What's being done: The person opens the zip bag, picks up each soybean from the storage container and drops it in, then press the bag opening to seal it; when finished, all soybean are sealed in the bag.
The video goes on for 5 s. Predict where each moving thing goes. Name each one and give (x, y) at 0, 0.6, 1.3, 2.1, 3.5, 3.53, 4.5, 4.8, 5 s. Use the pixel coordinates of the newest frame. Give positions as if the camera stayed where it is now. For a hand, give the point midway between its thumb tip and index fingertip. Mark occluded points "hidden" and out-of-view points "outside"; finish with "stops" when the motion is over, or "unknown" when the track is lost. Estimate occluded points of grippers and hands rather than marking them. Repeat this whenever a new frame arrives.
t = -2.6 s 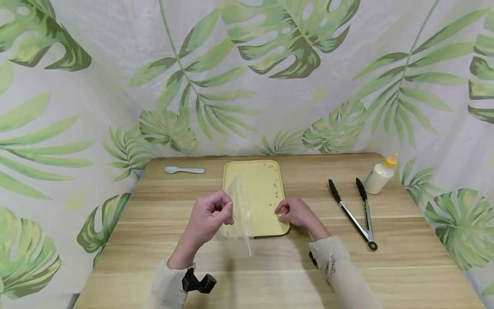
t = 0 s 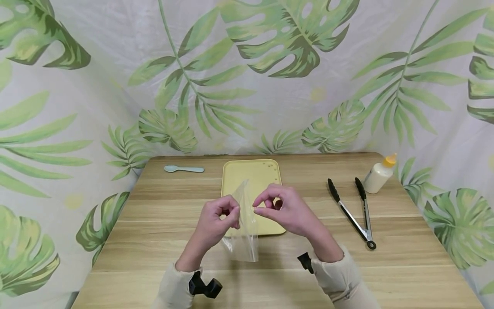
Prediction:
soybean: (254, 209) (246, 213) (242, 214) hidden hidden hidden hidden hidden hidden
right hand: (246, 209) (238, 213) (235, 215) (265, 196) (275, 211) (275, 211) (273, 209) (271, 207) (268, 204)

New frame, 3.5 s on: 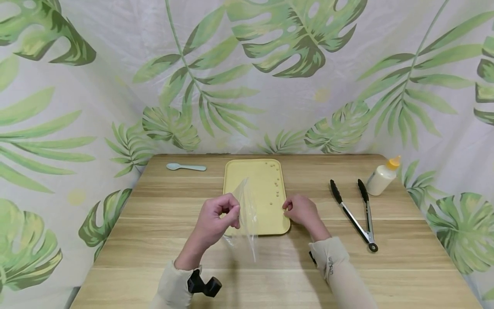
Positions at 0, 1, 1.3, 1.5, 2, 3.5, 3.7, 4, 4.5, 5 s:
soybean: (283, 209) (283, 210) (281, 208) (278, 204) (276, 199) (246, 215) hidden hidden hidden hidden
right hand: (277, 211) (275, 209) (272, 207) (269, 204) (267, 200) (241, 215) (239, 215) (243, 211) (262, 190) (264, 196)

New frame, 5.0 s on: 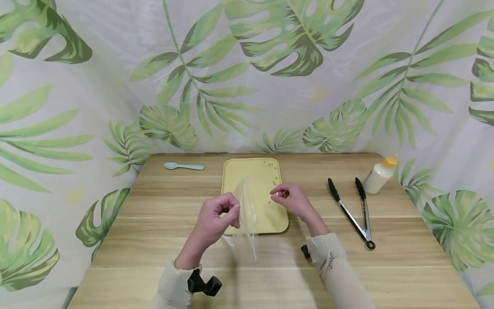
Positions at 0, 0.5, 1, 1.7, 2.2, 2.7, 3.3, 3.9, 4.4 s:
soybean: (269, 202) (269, 202) (269, 202) (269, 202) (270, 203) (269, 202) (265, 199) (261, 196) (251, 206)
right hand: (262, 195) (262, 200) (261, 203) (262, 203) (262, 204) (262, 203) (257, 199) (254, 197) (245, 207)

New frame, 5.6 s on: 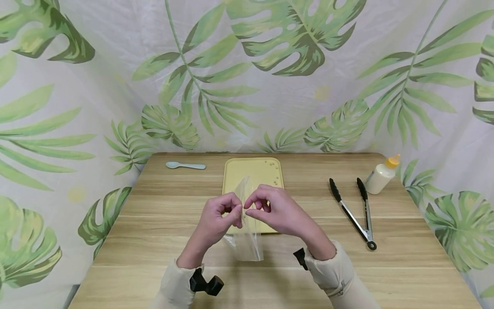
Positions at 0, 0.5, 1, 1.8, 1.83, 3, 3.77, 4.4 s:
right hand: (237, 210) (244, 202) (265, 181) (269, 193) (269, 193) (268, 197) stops

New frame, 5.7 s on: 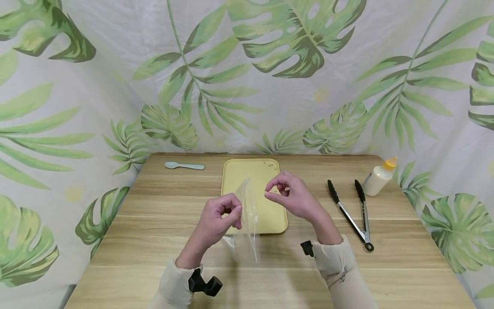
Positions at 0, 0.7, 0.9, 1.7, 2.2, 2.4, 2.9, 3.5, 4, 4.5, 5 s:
soybean: (266, 193) (247, 210) (244, 211) hidden hidden hidden hidden hidden hidden hidden hidden
right hand: (257, 193) (240, 209) (237, 211) (244, 202) (267, 179) (270, 183) (268, 191) (267, 191) (267, 192) (267, 192) (264, 186)

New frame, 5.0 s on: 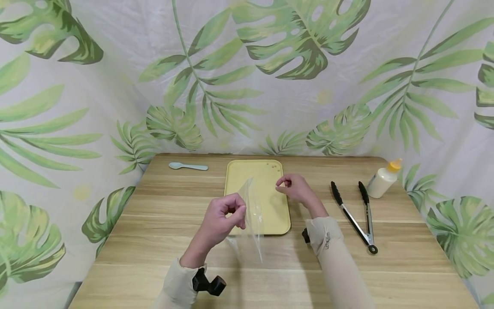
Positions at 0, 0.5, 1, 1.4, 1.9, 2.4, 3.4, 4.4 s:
soybean: (276, 187) (263, 186) (255, 197) (251, 207) (248, 208) hidden hidden hidden
right hand: (267, 187) (256, 187) (248, 198) (244, 207) (240, 209) (243, 207) (275, 174) (269, 187)

